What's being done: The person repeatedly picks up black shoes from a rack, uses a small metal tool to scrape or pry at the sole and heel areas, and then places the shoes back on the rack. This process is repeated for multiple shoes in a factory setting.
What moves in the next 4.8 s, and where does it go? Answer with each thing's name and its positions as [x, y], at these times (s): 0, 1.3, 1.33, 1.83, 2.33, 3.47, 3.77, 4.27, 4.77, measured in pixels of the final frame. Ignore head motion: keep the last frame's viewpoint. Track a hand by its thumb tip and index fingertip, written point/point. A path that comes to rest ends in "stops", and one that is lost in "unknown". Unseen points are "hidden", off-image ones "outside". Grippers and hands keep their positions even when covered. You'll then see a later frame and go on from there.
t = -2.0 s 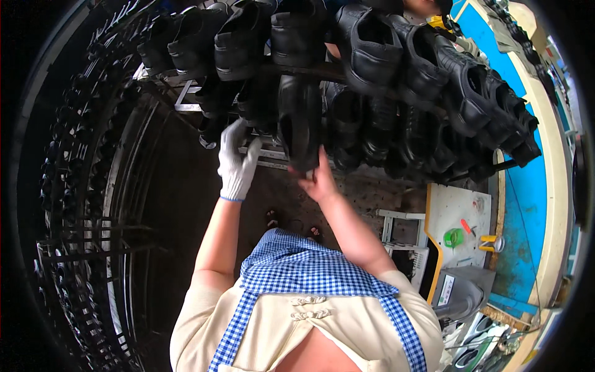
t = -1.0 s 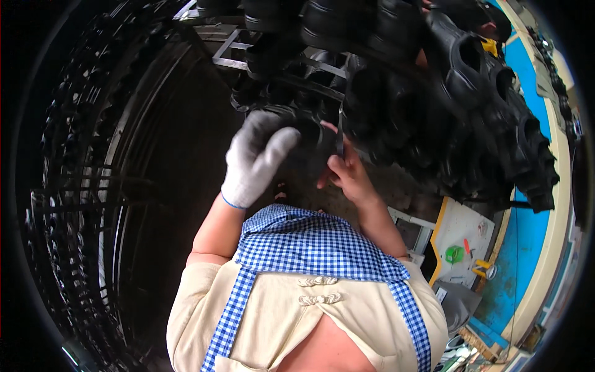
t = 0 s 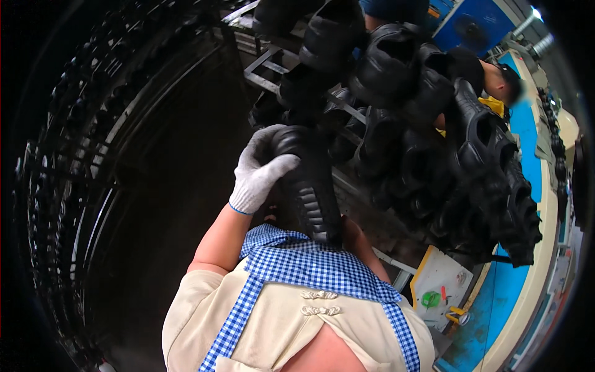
black leather shoe: [309, 184] [344, 118] stops
black leather shoe: [303, 86] [302, 98] [301, 100] [282, 152] [266, 150] [302, 141] [311, 106] [311, 99] [311, 99]
black leather shoe: hidden hidden hidden hidden hidden [277, 72] [274, 72] [261, 114] [260, 167]
small metal scraping tool: hidden hidden hidden [320, 159] hidden hidden hidden hidden [290, 149]
left hand: [296, 161]/[284, 130] [290, 111]/[286, 105] [288, 114]/[284, 109] [262, 138]/[260, 140] [304, 218]/[301, 210] [266, 108]/[254, 88] [274, 78]/[269, 70] [247, 130]/[249, 130] [260, 169]/[256, 167]
right hand: [344, 209]/[317, 202] [337, 163]/[319, 161] [330, 167]/[314, 167] [304, 173]/[307, 159] [314, 184]/[308, 172] [319, 176]/[294, 183] [322, 117]/[293, 121] [283, 161]/[280, 151] [291, 173]/[283, 164]

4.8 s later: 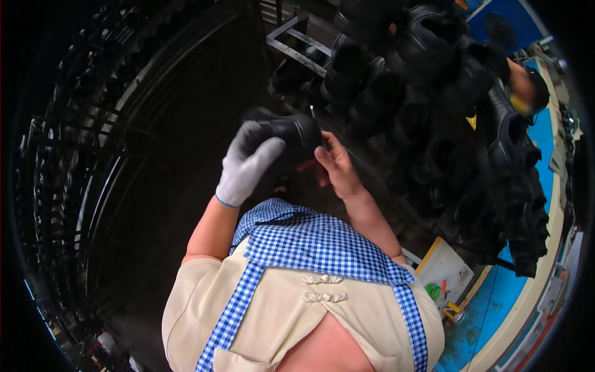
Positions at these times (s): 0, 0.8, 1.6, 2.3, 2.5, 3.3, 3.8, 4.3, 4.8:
black leather shoe: [284, 138] [307, 148] [291, 96] [308, 52] stops
small metal scraping tool: [315, 121] hidden hidden hidden hidden hidden hidden hidden [347, 228]
left hand: [282, 140]/[277, 138] [291, 140]/[267, 95] [264, 108]/[264, 99] [320, 117]/[305, 75] [342, 105]/[338, 67] [297, 110]/[291, 79] [292, 119]/[294, 96] [330, 151]/[337, 134] [372, 227]/[382, 206]
right hand: [315, 147]/[306, 137] [349, 168]/[320, 176] [317, 134]/[292, 146] [331, 148]/[330, 144] [373, 136]/[386, 129] [334, 155]/[346, 146] [318, 161]/[323, 158] [329, 186]/[330, 181] [349, 239]/[346, 241]

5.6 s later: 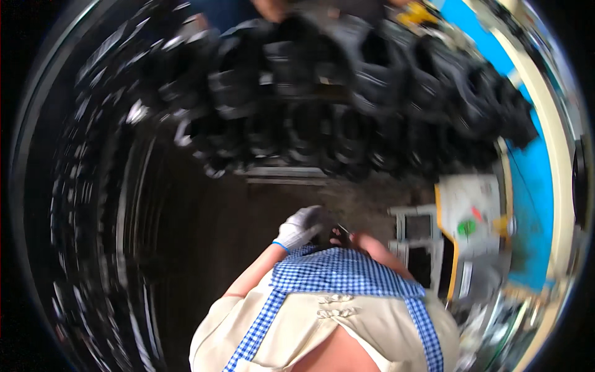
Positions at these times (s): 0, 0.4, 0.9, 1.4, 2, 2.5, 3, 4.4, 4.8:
black leather shoe: hidden hidden hidden [215, 167] [214, 164] [209, 182] [278, 222] [291, 222] [278, 206]
small metal scraping tool: [343, 230] hidden hidden hidden hidden hidden [287, 188] hidden [340, 199]
left hand: [319, 226]/[317, 209] [320, 221]/[319, 204] [340, 202]/[340, 182] [260, 185]/[250, 173] [215, 169]/[205, 157] [213, 183]/[208, 183] [255, 215]/[271, 204] [300, 227]/[298, 216] [331, 252]/[329, 243]
right hand: [346, 236]/[344, 233] [361, 253]/[360, 255] [369, 243]/[370, 245] [375, 232]/[376, 233] [362, 249]/[361, 251] [341, 225]/[338, 226] [280, 218]/[280, 190] [363, 188]/[362, 185] [331, 216]/[328, 212]

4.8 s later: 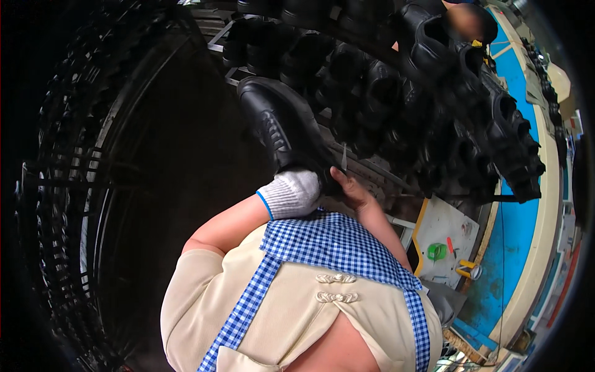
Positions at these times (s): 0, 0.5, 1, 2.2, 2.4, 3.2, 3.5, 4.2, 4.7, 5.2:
black leather shoe: [286, 132] [284, 150] [317, 196] [320, 188] [314, 170] [233, 85] stops
black leather shoe: hidden hidden hidden hidden hidden [264, 94] [264, 94] [262, 107] [307, 125] [317, 130]
small metal scraping tool: [344, 158] [339, 165] [361, 205] [366, 164] [366, 157] [332, 168] [346, 178] hidden hidden [339, 163]
left hand: [320, 197]/[321, 189] [264, 130]/[247, 100] [337, 192]/[342, 147] [314, 175]/[301, 137] [278, 201]/[267, 170] [232, 84]/[230, 81] [232, 77]/[222, 73] [262, 109]/[259, 106] [291, 118]/[304, 110] [333, 144]/[335, 136]
right hand: [331, 168]/[326, 167] [334, 173]/[323, 169] [363, 178]/[360, 172] [337, 173]/[341, 159] [336, 161]/[337, 159] [318, 172]/[319, 172] [328, 177]/[327, 178] [311, 166]/[313, 162] [320, 136]/[329, 116] [359, 142]/[358, 132]

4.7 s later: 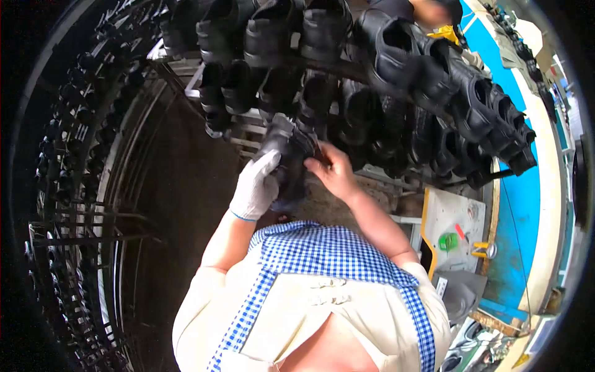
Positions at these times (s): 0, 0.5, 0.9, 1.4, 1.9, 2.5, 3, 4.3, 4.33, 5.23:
black leather shoe: [288, 160] [298, 164] [314, 175] [306, 171] [311, 173] [281, 170] [277, 161] [251, 183] [251, 180] [248, 136]
small metal scraping tool: hidden [325, 190] [348, 196] [332, 198] [342, 205] hidden hidden hidden hidden [333, 198]
left hand: [271, 157]/[283, 145] [316, 172]/[317, 163] [326, 180]/[326, 176] [328, 188]/[323, 182] [328, 184]/[329, 180] [277, 172]/[278, 163] [325, 221]/[319, 211] [246, 188]/[250, 181] [251, 194]/[251, 187] [241, 120]/[234, 120]
right hand: [303, 166]/[308, 144] [340, 165]/[336, 156] [350, 174]/[351, 169] [355, 175]/[356, 172] [356, 178]/[351, 172] [372, 222]/[371, 217] [337, 184]/[318, 189] [288, 200]/[286, 214] [285, 199]/[284, 213] [319, 202]/[315, 203]

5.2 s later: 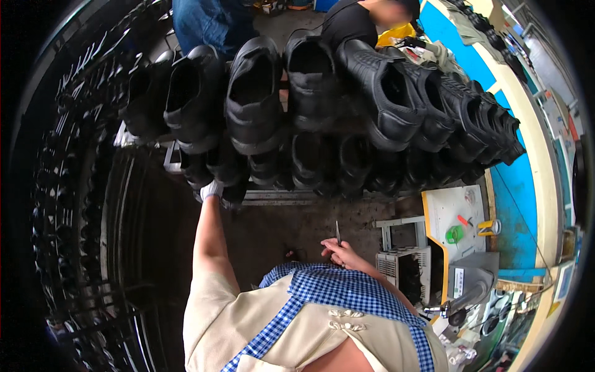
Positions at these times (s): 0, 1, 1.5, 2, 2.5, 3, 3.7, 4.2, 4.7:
black leather shoe: hidden hidden [261, 186] [263, 195] [265, 251] [277, 259] [284, 263] [281, 238] [299, 282]
small metal scraping tool: [338, 234] [353, 239] [347, 232] [319, 222] [283, 210] [304, 271] hidden hidden hidden
left hand: [221, 175]/[213, 176] [269, 163]/[261, 147] [268, 189]/[261, 181] [271, 205]/[264, 202] [253, 244]/[256, 241] [283, 261]/[279, 249] [313, 267]/[309, 255] [285, 278]/[242, 260] [311, 276]/[292, 233]
right hand: [327, 243]/[322, 244] [342, 248]/[337, 249] [337, 242]/[334, 239] [305, 197]/[308, 188] [289, 230]/[285, 215] [305, 262]/[291, 253] [318, 242]/[313, 220] [330, 241]/[312, 240] [338, 250]/[334, 248]

